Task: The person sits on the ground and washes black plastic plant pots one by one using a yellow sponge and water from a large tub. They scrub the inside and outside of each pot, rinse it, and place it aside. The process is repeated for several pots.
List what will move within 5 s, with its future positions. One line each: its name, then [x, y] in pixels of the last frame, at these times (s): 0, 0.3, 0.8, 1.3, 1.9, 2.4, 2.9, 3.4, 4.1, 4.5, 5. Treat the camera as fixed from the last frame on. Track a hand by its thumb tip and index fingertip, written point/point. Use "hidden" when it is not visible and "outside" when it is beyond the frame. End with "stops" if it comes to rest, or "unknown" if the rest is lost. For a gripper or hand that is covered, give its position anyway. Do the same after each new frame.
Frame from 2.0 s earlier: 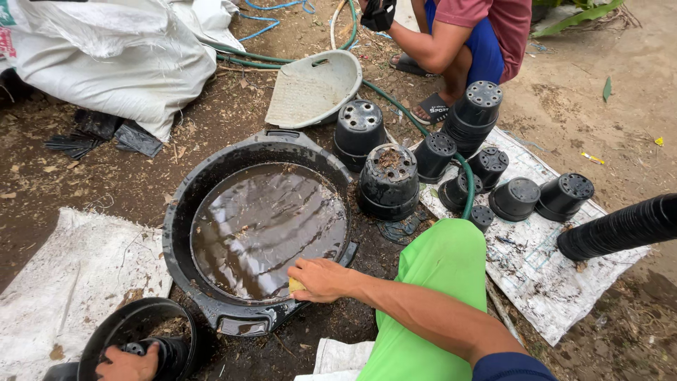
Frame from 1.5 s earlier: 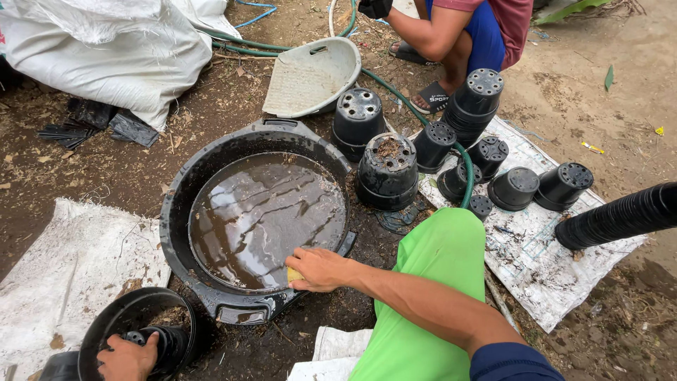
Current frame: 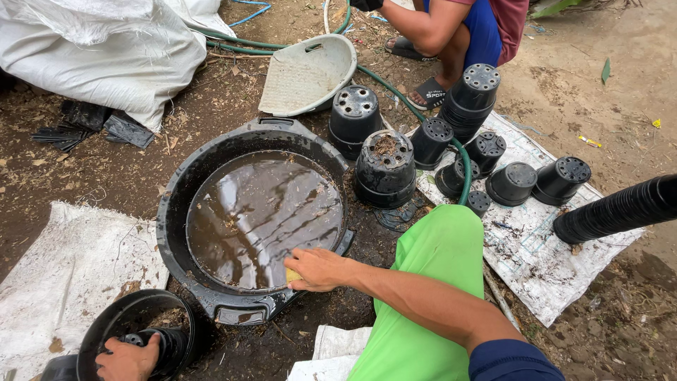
yellow sponge: [293, 275] [293, 275] [286, 272] [293, 228] [292, 264] [271, 285] [308, 234] [307, 238] [313, 213] [320, 223] [294, 236]
small black plastic pot: [137, 343] [141, 341] [115, 293] [246, 238] [257, 274] [230, 305] [261, 231] [271, 248] [245, 247] [256, 260] [282, 262]
left hand: [160, 334]/[105, 343] [161, 336]/[116, 333] [111, 284]/[72, 307] [203, 242]/[236, 244] [222, 261]/[231, 260] [179, 302]/[195, 292] [153, 337]/[103, 350] [139, 276]/[130, 272] [245, 239]/[239, 249] [268, 261]/[234, 248] [293, 279]/[257, 255]
right hand: [291, 288]/[291, 266] [290, 289]/[291, 268] [287, 285]/[285, 267] [280, 227]/[277, 225] [275, 275]/[283, 272] [255, 296]/[265, 294] [293, 231]/[292, 227] [292, 234]/[292, 234] [302, 200]/[302, 208] [311, 212]/[310, 217] [297, 248]/[296, 222]

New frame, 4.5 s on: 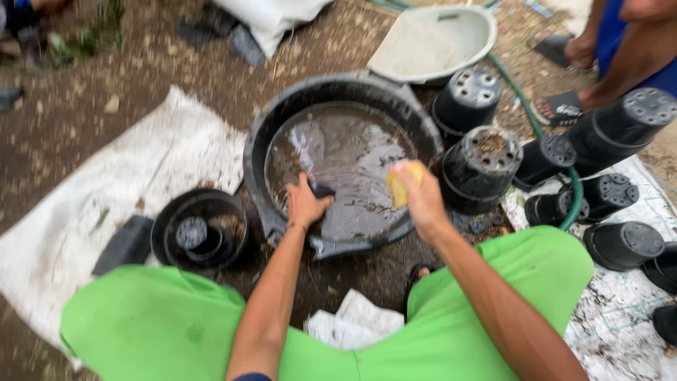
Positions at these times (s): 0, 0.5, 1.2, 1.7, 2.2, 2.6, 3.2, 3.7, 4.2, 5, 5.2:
yellow sponge: [403, 181] [364, 187] [351, 178] hidden hidden hidden [376, 163] [360, 211] [339, 177] [365, 201] [365, 166]
small black plastic pot: [320, 195] [342, 207] [345, 201] [349, 204] [350, 199] [348, 205] [335, 182] [328, 178] [339, 196] [333, 179] [330, 177]
left hand: [330, 200]/[306, 176] [346, 225]/[321, 191] [348, 218]/[332, 177] [349, 225]/[352, 183] [351, 222]/[350, 185] [347, 227]/[350, 190] [342, 203]/[324, 162] [337, 193]/[309, 168] [350, 211]/[341, 194] [343, 200]/[320, 164] [344, 197]/[318, 168]
right hand: [399, 166]/[394, 171] [362, 199]/[370, 175] [354, 181]/[354, 183] [345, 214]/[339, 214] [347, 193]/[346, 196] [354, 212]/[350, 207] [382, 156]/[370, 156] [355, 215]/[363, 204] [340, 180]/[338, 171] [365, 199]/[368, 201] [369, 166]/[367, 164]

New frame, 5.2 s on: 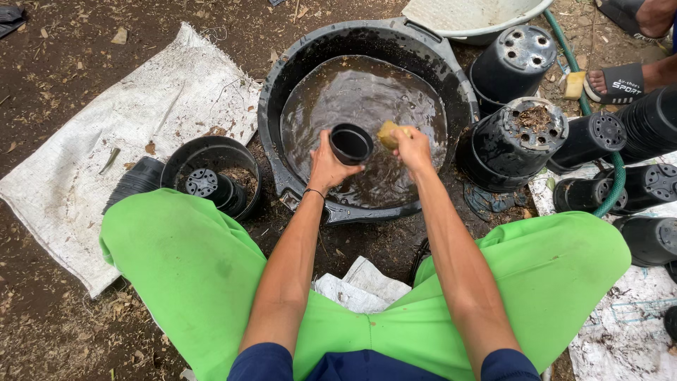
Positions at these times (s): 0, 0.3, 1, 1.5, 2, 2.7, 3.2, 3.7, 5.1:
yellow sponge: [388, 134] [349, 155] [379, 164] [357, 156] [387, 176] [433, 174] [437, 206] [494, 177] hidden
small black plastic pot: [350, 144] [346, 142] [331, 147] [327, 148] [371, 135] [420, 145] [422, 175] [481, 135] [534, 285]
left hand: [363, 167]/[337, 132] [364, 167]/[341, 144] [321, 136]/[334, 144] [321, 137]/[335, 144] [356, 134]/[340, 136] [402, 163]/[402, 161] [415, 150]/[422, 149] [359, 146]/[355, 155] [344, 177]/[343, 174]
right hand: [393, 134]/[390, 132] [353, 155]/[348, 143] [390, 162]/[387, 161] [357, 157]/[362, 149] [384, 153]/[393, 141] [438, 146]/[442, 140] [413, 196]/[429, 149] [478, 152]/[520, 106] [515, 294]/[562, 278]

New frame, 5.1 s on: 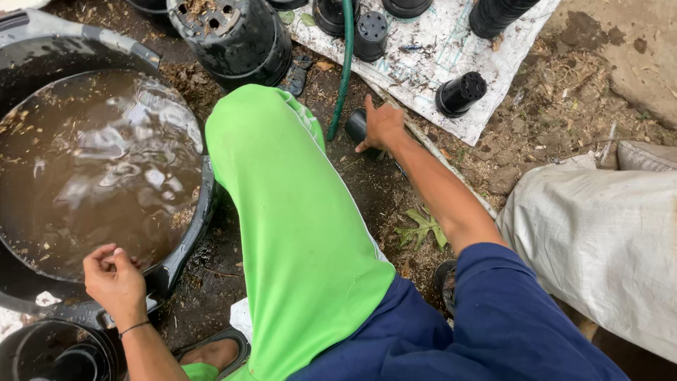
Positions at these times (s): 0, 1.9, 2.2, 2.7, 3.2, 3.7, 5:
yellow sponge: hidden hidden hidden [48, 229] [134, 166] [151, 173] [96, 254]
small black plastic pot: [362, 129] hidden hidden hidden hidden hidden [392, 157]
small black plastic pot: outside outside outside outside [60, 264] [94, 255] [115, 255]
left hand: [118, 251]/[115, 250] outside [72, 362]/outside outside [22, 275]/[40, 272] [71, 241]/[90, 242] [67, 240]/[84, 242]
right hand: [356, 152]/[372, 99] [261, 70]/[259, 63] [115, 160]/[112, 152] [35, 238]/[41, 229] [143, 177]/[139, 155] [133, 159]/[142, 163] [100, 262]/[80, 258]

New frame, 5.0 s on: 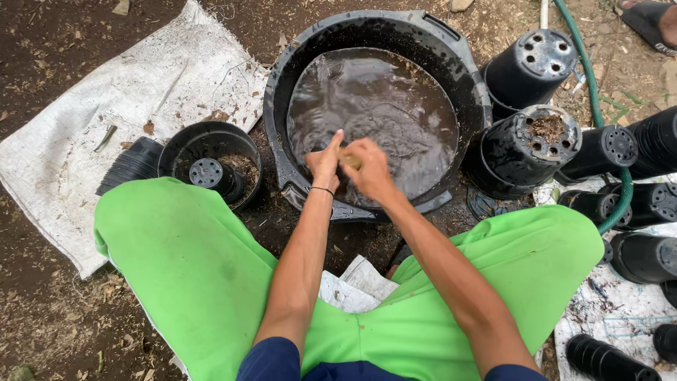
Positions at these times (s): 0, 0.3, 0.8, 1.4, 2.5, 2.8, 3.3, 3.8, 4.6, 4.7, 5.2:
yellow sponge: [350, 160] [389, 145] [398, 143] [388, 146] [376, 138] [396, 174] [365, 145] [401, 189] [407, 131] [414, 139] [398, 177]
small black plastic pot: [341, 166] [352, 152] [348, 147] [355, 157] [348, 157] [349, 151] [348, 165] [356, 152] [338, 143] [338, 140] [373, 166]
left hand: [339, 131]/[334, 139] [343, 132]/[348, 136] [348, 131]/[345, 133] [340, 133]/[348, 143] [331, 133]/[345, 143] [329, 133]/[341, 133] [353, 139]/[349, 142] [375, 167]/[353, 130] [307, 121]/[335, 121] [307, 119]/[334, 118] [361, 123]/[363, 128]
right hand: [343, 165]/[343, 152] [388, 149]/[395, 142] [400, 137]/[401, 137] [388, 151]/[393, 140] [376, 144]/[381, 133] [390, 177]/[402, 175] [360, 149]/[363, 134] [396, 186]/[403, 185] [419, 119]/[409, 118] [422, 114]/[411, 127] [374, 166]/[376, 134]

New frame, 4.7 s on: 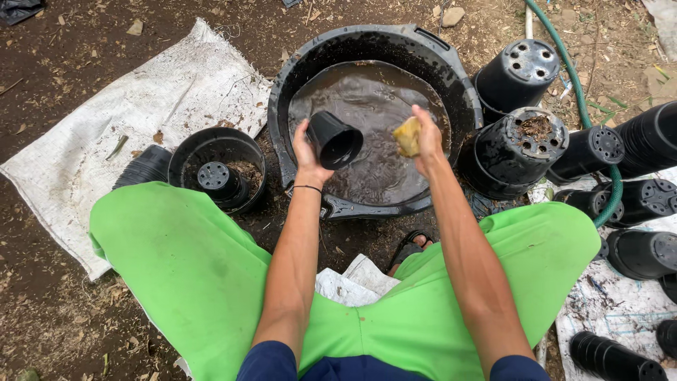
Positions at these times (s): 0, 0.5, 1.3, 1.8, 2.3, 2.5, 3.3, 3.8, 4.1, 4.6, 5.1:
yellow sponge: [407, 137] [393, 173] [544, 186] [597, 234] [609, 249] [613, 253] [624, 266] [493, 67] [383, 99] [351, 106] [351, 118]
small black plastic pot: [334, 140] [369, 163] [513, 146] [600, 176] outside [652, 369] hidden hidden hidden hidden hidden
small black plastic pot: [216, 178] [216, 178] [216, 178] [216, 178] [216, 178] [216, 178] [216, 178] [205, 171] [200, 175] [196, 151] [215, 151]
left hand: [304, 119]/[329, 118] [355, 121]/[358, 128] [455, 144]/[439, 106] [407, 117]/[410, 120] [343, 141]/[342, 122] [344, 143]/[345, 129] [261, 142]/[258, 137] [233, 183]/[194, 161] [221, 178]/[181, 169] [218, 154]/[174, 147] [225, 161]/[195, 154]
right hand: [414, 113]/[404, 126] [369, 162]/[370, 132] [503, 170]/[560, 109] [594, 214]/[662, 174] outside [622, 368]/outside [657, 262]/[641, 245] [502, 55]/[489, 53] [365, 95]/[366, 87] [330, 117]/[338, 108] [335, 130]/[342, 115]

